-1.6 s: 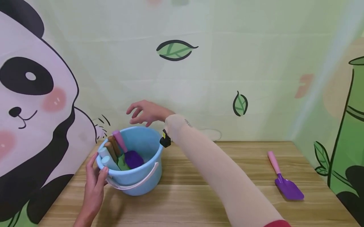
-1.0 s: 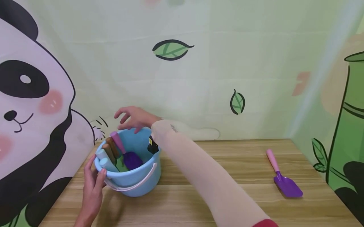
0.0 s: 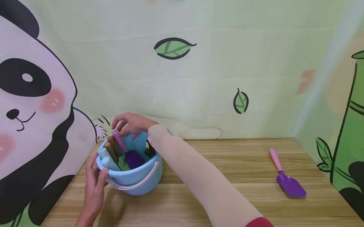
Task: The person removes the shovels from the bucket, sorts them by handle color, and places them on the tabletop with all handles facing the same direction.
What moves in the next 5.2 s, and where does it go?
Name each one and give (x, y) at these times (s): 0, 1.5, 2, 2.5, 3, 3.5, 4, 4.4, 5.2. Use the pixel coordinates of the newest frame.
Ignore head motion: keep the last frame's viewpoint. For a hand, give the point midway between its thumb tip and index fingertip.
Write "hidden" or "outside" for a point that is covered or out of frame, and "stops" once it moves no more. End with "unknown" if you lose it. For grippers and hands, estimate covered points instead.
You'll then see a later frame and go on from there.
square purple shovel with pink handle: (127, 153) (127, 153) (127, 152) (128, 149) (128, 148) (126, 142) (127, 137) (126, 129) (136, 118)
right hand: (118, 132) (118, 134) (120, 133) (122, 129) (122, 127) (120, 121) (120, 116) (122, 106) (131, 95)

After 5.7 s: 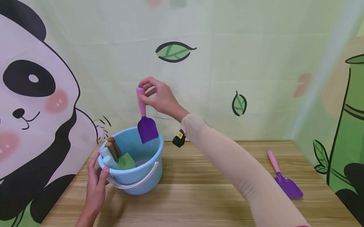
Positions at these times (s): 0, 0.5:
square purple shovel with pink handle: (144, 117) (152, 112)
right hand: (141, 93) (149, 88)

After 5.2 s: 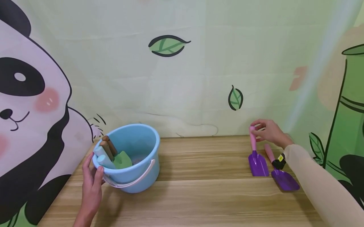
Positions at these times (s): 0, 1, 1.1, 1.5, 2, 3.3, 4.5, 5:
square purple shovel with pink handle: (255, 153) (257, 163) (258, 164) (259, 166) (260, 170) stops
right hand: (243, 128) (243, 138) (243, 138) (244, 141) (244, 145) (245, 145) (243, 135) (238, 130)

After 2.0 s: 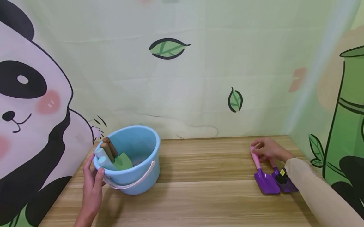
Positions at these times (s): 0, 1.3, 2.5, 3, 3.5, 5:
right hand: (244, 146) (245, 147) (243, 136) (238, 132) (231, 128) (198, 113)

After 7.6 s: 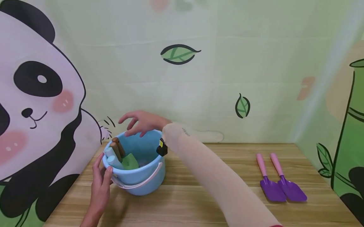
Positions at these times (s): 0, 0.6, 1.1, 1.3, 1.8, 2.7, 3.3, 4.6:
light green trowel with wooden handle: (125, 156) (125, 156) (125, 156) (125, 156) (124, 156) (124, 156) (125, 153) (134, 140)
right hand: (125, 128) (119, 133) (118, 139) (117, 140) (117, 140) (118, 140) (122, 137) (131, 121)

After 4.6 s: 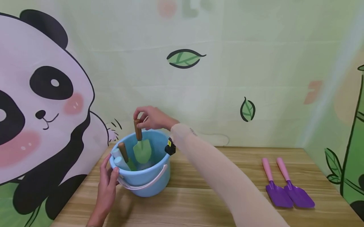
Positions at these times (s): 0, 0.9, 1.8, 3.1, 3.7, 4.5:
light green trowel with wooden handle: (140, 142) (145, 125) (153, 124) (193, 119) (212, 125) (233, 136)
right hand: (138, 123) (143, 105) (150, 102) (187, 99) (205, 105) (226, 116)

